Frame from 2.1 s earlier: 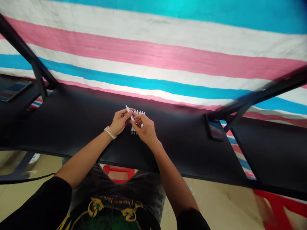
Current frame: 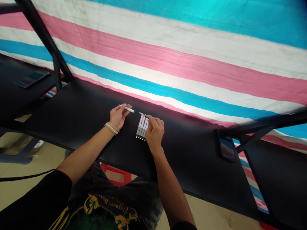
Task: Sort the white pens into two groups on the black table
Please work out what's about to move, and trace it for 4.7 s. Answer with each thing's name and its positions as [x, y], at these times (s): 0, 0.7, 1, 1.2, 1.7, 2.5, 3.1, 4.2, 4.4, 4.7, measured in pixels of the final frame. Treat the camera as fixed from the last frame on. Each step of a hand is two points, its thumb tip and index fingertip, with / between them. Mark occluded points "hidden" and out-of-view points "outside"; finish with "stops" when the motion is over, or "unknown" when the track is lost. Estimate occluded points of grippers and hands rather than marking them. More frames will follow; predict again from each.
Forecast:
white pen with gray grip: [130, 110] [136, 115] [138, 117] [138, 117] [136, 116] [136, 116] [136, 116] [120, 115] [121, 115] [123, 110]
white pen with gray grip: [151, 119] [151, 119] [151, 119] [151, 119] [151, 119] [151, 119] [151, 119] [151, 119] [151, 119] [153, 131]
left hand: [127, 104]/[127, 105] [132, 107]/[132, 108] [134, 108]/[133, 109] [133, 108]/[132, 109] [132, 107]/[131, 108] [132, 107]/[131, 109] [133, 107]/[132, 109] [117, 97]/[123, 103] [125, 102]/[125, 103] [125, 112]/[126, 102]
right hand: [151, 120]/[146, 115] [146, 122]/[141, 117] [145, 123]/[143, 116] [144, 122]/[146, 116] [143, 121]/[143, 120] [143, 122]/[143, 119] [142, 123]/[140, 125] [153, 128]/[156, 131] [148, 132]/[153, 133] [151, 133]/[151, 128]

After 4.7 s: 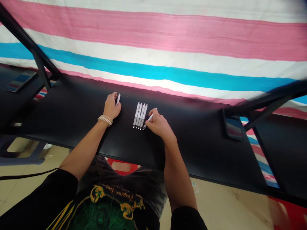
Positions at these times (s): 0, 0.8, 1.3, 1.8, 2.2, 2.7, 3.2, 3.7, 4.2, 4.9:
white pen with gray grip: [118, 102] [110, 96] stops
white pen with gray grip: [150, 119] [135, 107] [132, 106] [129, 104] [130, 105] [121, 98] [127, 101] [130, 103] stops
left hand: [120, 103]/[119, 93] [131, 100]/[132, 99] [127, 97]/[127, 98] [125, 96]/[125, 98] [126, 97]/[126, 99] [118, 93]/[119, 95] [123, 96]/[123, 98] [124, 96]/[124, 98] [129, 98]/[128, 100] [125, 96]/[125, 98]
right hand: [149, 121]/[149, 117] [138, 112]/[139, 111] [138, 111]/[135, 113] [138, 111]/[137, 109] [139, 110]/[139, 104] [150, 109]/[143, 105] [150, 109]/[143, 105] [144, 112]/[138, 108] [141, 112]/[139, 105] [139, 112]/[138, 110]

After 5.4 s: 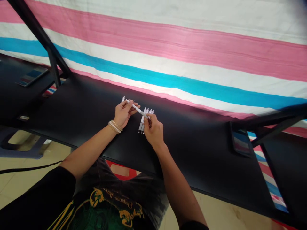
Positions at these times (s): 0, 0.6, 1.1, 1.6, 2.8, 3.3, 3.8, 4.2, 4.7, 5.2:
white pen with gray grip: [139, 111] [114, 108] [107, 105] [122, 102] stops
white pen with gray grip: [152, 112] [152, 112] [152, 112] [152, 123] [140, 111] [140, 110] [140, 111] [139, 109] [140, 109] [143, 112]
left hand: [133, 100]/[133, 102] [107, 87]/[114, 92] [104, 85]/[111, 91] unknown
right hand: [145, 118]/[144, 117] [158, 113]/[156, 116] [153, 119]/[156, 117] [150, 129]/[150, 130] [147, 116]/[144, 115] [147, 116]/[146, 112] [148, 116]/[146, 112] [152, 117]/[147, 112] [151, 117]/[146, 112] [150, 118]/[152, 110]

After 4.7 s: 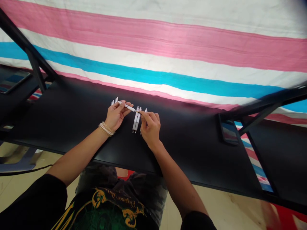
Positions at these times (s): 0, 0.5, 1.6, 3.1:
white pen with gray grip: [131, 109] [134, 111] [129, 113] [105, 101]
left hand: [126, 102]/[126, 103] [128, 103]/[128, 104] [123, 99]/[125, 102] [110, 100]/[108, 99]
right hand: [143, 116]/[138, 111] [142, 116]/[144, 109] [138, 117]/[139, 112] [147, 114]/[147, 116]

